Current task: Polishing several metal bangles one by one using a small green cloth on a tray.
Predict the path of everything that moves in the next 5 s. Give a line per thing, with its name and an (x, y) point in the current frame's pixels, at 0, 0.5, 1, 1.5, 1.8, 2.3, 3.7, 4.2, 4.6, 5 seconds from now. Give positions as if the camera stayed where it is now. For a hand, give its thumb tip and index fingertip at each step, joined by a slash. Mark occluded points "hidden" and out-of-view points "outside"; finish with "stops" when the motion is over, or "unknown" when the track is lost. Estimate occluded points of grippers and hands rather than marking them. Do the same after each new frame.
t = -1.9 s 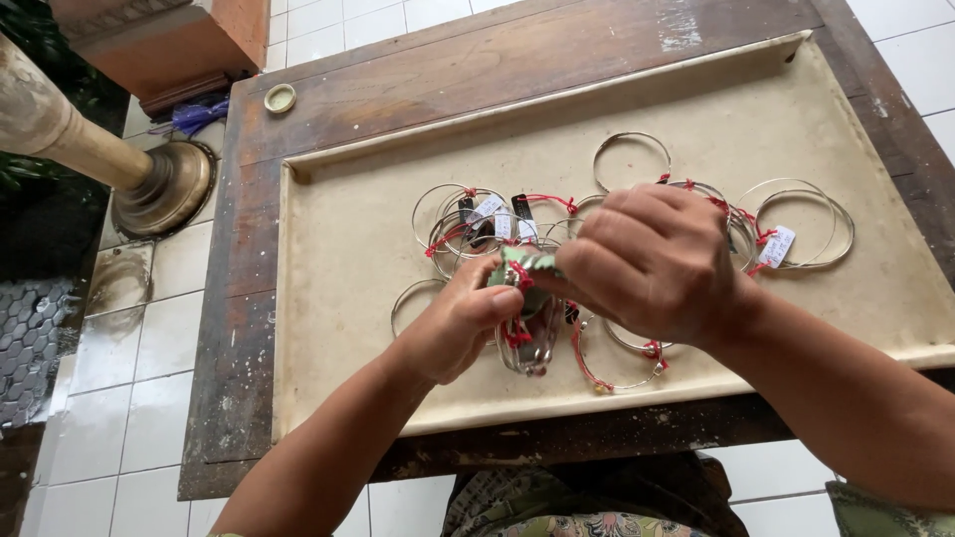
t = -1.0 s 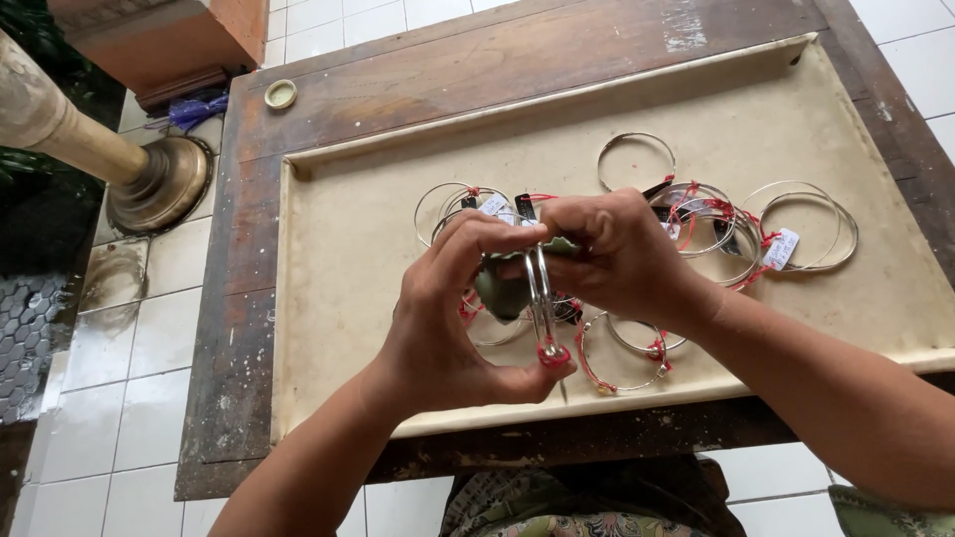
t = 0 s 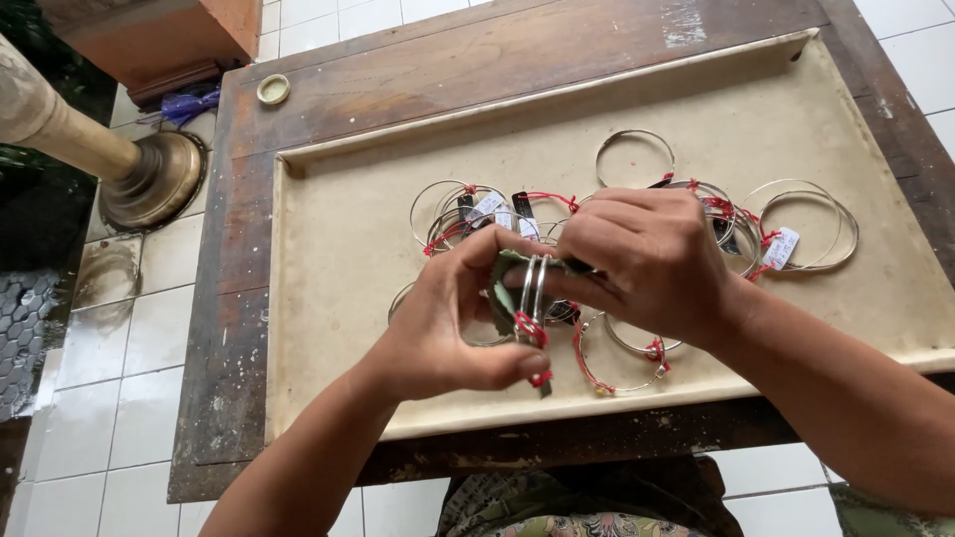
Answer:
small green polishing cloth: (515, 283) (543, 248) (533, 287) (525, 289) (544, 258) (557, 228) (538, 180) (551, 212) (524, 240) (563, 206)
bunch of silver bangles tied with red string: (534, 316) (516, 248) (524, 277) (531, 281) (508, 246) (527, 252) (525, 247) (533, 256) (544, 263) (542, 264)
left hand: (547, 362)/(551, 267) (483, 289)/(519, 171) (559, 330)/(511, 211) (554, 347)/(523, 212) (532, 298)/(491, 181) (544, 310)/(526, 178) (533, 302)/(523, 179) (544, 316)/(544, 196) (553, 319)/(550, 199) (522, 301)/(547, 203)
right hand: (529, 283)/(582, 261) (552, 214)/(583, 239) (519, 245)/(573, 287) (528, 249)/(594, 267) (538, 252)/(547, 280) (543, 217)/(552, 202) (551, 217)/(541, 201) (542, 231)/(550, 216) (537, 243)/(544, 232) (565, 223)/(566, 221)

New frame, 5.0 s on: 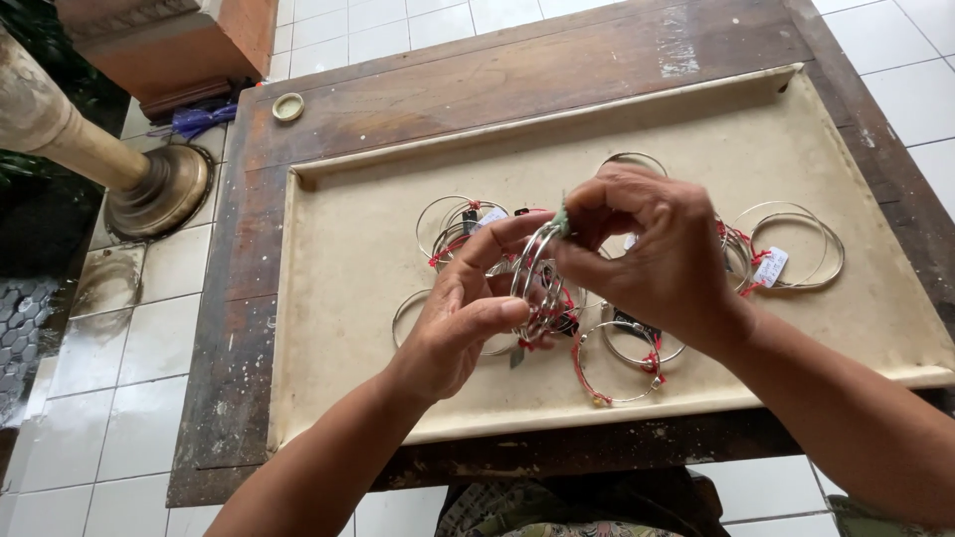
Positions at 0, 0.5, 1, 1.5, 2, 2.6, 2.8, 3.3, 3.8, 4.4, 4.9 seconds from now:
small green polishing cloth: (561, 222) (545, 246) (549, 215) (535, 259) (577, 185) (501, 284) (520, 286) (493, 280) (533, 215) (535, 261) (505, 259)
bunch of silver bangles tied with red string: (540, 276) (539, 290) (546, 281) (536, 296) (515, 262) (486, 222) (488, 219) (477, 228) (484, 216) (508, 269) (479, 214)
left hand: (521, 309)/(546, 219) (536, 302)/(557, 252) (550, 337)/(542, 213) (547, 322)/(559, 236) (515, 306)/(536, 213) (466, 219)/(492, 165) (503, 253)/(484, 173) (447, 213)/(487, 170) (516, 259)/(470, 149) (506, 277)/(533, 199) (474, 216)/(468, 163)
right hand: (563, 238)/(564, 236) (534, 284)/(554, 266) (538, 240)/(556, 233) (530, 273)/(549, 264) (606, 228)/(590, 186) (513, 285)/(502, 273) (521, 272)/(504, 255) (502, 279)/(502, 270) (556, 224)/(539, 213) (542, 243)/(528, 244) (516, 265)/(500, 253)

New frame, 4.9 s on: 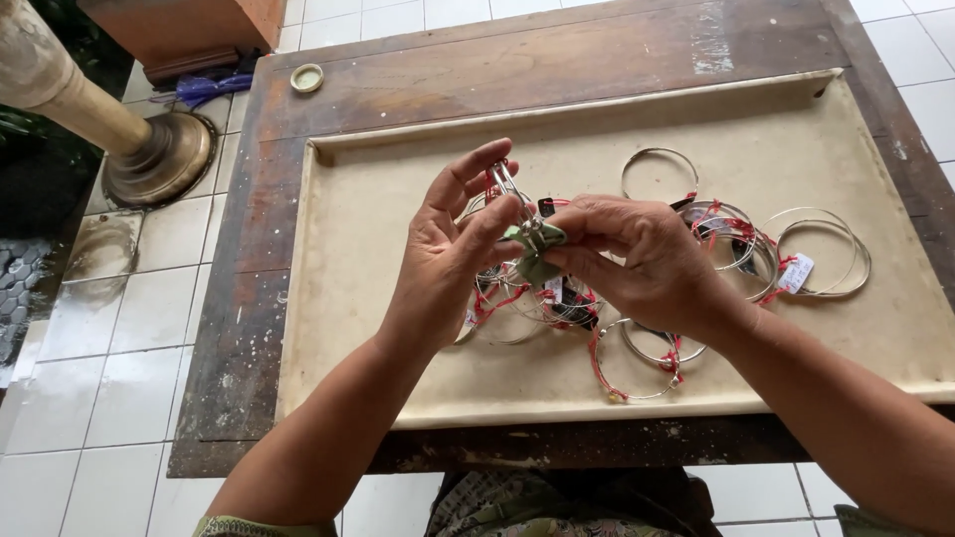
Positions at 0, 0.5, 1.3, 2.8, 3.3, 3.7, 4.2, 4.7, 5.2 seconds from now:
small green polishing cloth: (536, 249) (547, 258) (532, 279) (655, 129) (566, 221) (607, 196) (545, 241) (578, 210) (577, 207)
bunch of silver bangles tied with red string: (515, 201) (509, 212) (518, 230) (572, 217) (576, 254) (590, 235) (590, 236) (590, 236) (580, 260)
left hand: (512, 203)/(506, 148) (518, 219)/(505, 173) (508, 224)/(511, 183) (552, 250)/(557, 248) (562, 270)/(574, 264) (564, 270)/(595, 292) (555, 263)/(564, 301) (576, 285)/(563, 319) (566, 274)/(563, 314)
right hand: (547, 256)/(531, 243) (555, 257)/(529, 239) (541, 284)/(548, 273) (682, 115)/(651, 123) (583, 227)/(576, 206) (603, 197)/(610, 186) (583, 263)/(550, 238) (583, 206)/(569, 189) (577, 238)/(563, 222)

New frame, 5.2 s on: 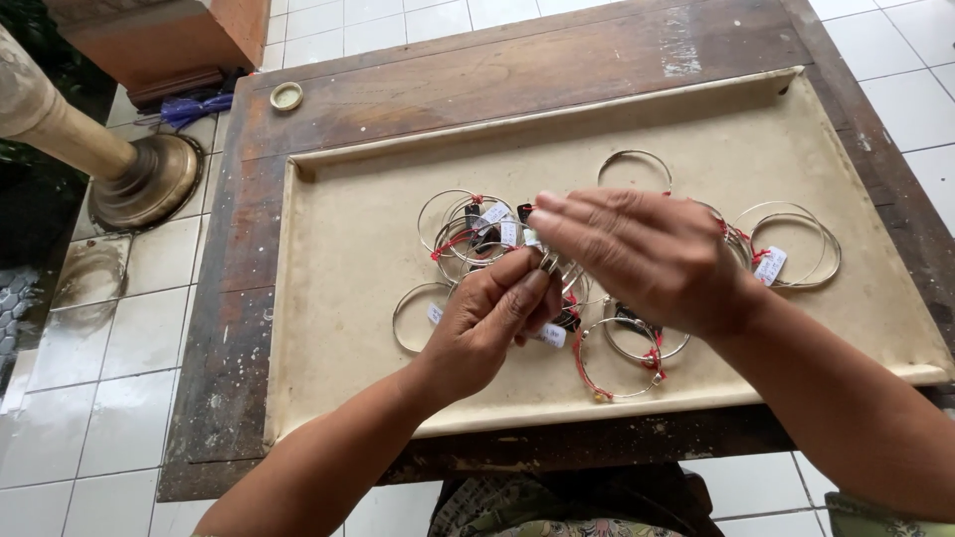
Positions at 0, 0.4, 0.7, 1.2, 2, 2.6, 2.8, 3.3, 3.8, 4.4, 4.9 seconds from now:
small green polishing cloth: (551, 212) (550, 210) (548, 219) (553, 212) (578, 217) (543, 243) (531, 261) (513, 265) (543, 259) (516, 283) (534, 281)
bunch of silver bangles tied with red string: (555, 264) (564, 235) (583, 243) (569, 233) (558, 244) (502, 218) (499, 225) (486, 223) (508, 229) (491, 237) (497, 235)
left hand: (542, 278)/(542, 318) (540, 289)/(543, 321) (548, 297)/(556, 319) (541, 266)/(558, 309) (532, 270)/(549, 290) (449, 197)/(488, 204) (460, 203)/(500, 165) (461, 205)/(502, 181) (517, 243)/(503, 187) (471, 220)/(492, 174) (493, 240)/(490, 175)
right hand: (551, 242)/(535, 227) (556, 204)/(538, 192) (533, 223)/(517, 237) (551, 211)/(546, 219) (570, 210)/(553, 185) (533, 262)/(516, 240) (519, 280)/(506, 267) (533, 261)/(504, 246) (562, 257)/(540, 264) (533, 270)/(527, 268) (557, 278)/(534, 266)

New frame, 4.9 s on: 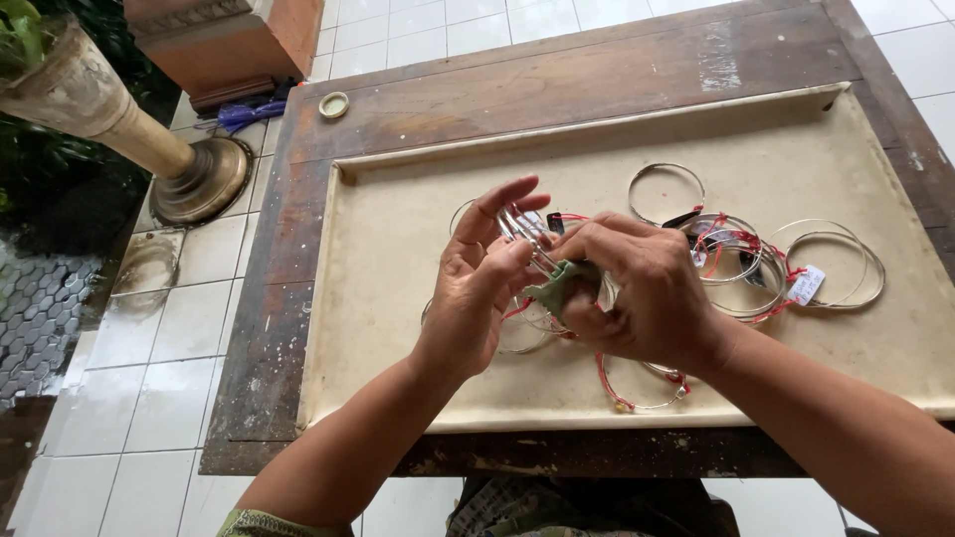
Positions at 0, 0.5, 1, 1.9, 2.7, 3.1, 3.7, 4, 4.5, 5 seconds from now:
small green polishing cloth: (561, 285) (618, 160) (528, 221) (537, 287) (604, 217) (602, 194) (580, 202) (589, 200) (557, 224) (597, 196)
bunch of silver bangles tied with red string: (527, 240) (506, 230) (524, 241) (525, 235) (556, 223) (587, 235) (584, 254) (591, 247) (606, 257) (581, 231)
left hand: (524, 244)/(523, 182) (469, 228)/(512, 160) (508, 249)/(526, 171) (506, 225)/(525, 177) (523, 228)/(521, 231) (570, 272)/(584, 291) (572, 285)/(573, 311) (582, 300)/(577, 319) (614, 309)/(614, 309) (561, 252)/(583, 271)
right hand: (584, 284)/(562, 270) (640, 171)/(638, 150) (566, 243)/(531, 225) (549, 295)/(536, 279) (582, 224)/(585, 209) (595, 199)/(594, 178) (592, 217)/(584, 198) (609, 203)/(598, 187) (561, 238)/(554, 245) (597, 196)/(598, 191)

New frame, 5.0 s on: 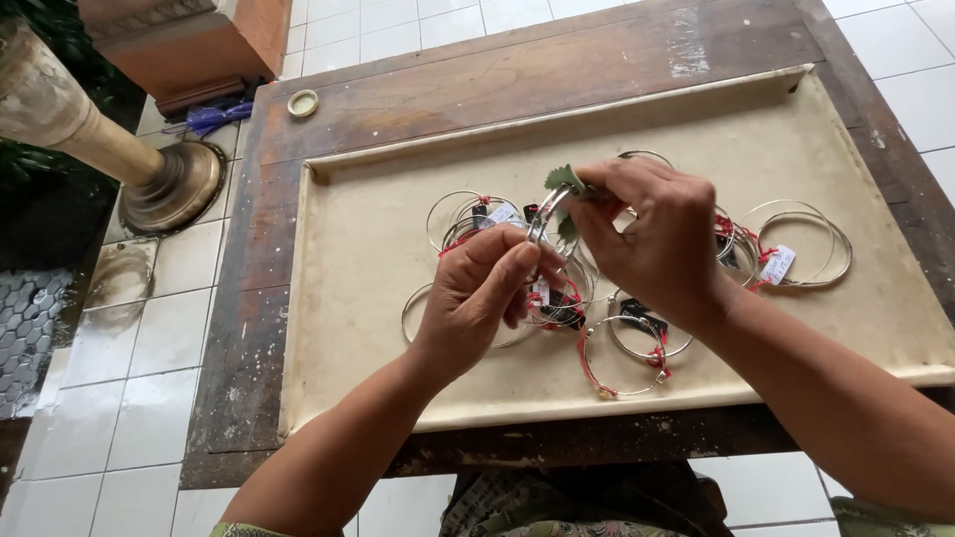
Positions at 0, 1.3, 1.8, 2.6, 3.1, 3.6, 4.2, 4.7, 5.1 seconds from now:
small green polishing cloth: (567, 191) (557, 218) (526, 216) (548, 199) (560, 190) (514, 232) (541, 204) (523, 239) (569, 191)
bunch of silver bangles tied with red string: (552, 227) (549, 246) (539, 272) (560, 216) (491, 208) (525, 274) (557, 239) (539, 273) (549, 226)
left hand: (532, 250)/(556, 267) (529, 251)/(560, 275) (524, 239)/(542, 284) (536, 248)/(546, 224) (458, 197)/(483, 209) (522, 247)/(538, 271) (561, 284)/(572, 266) (542, 266)/(554, 277) (530, 262)/(541, 261)
right hand: (567, 190)/(567, 186) (556, 205)/(558, 211) (546, 234)/(525, 224) (535, 210)/(532, 233) (558, 184)/(551, 190) (546, 234)/(514, 219) (550, 200)/(531, 196) (547, 244)/(522, 221) (580, 208)/(563, 196)

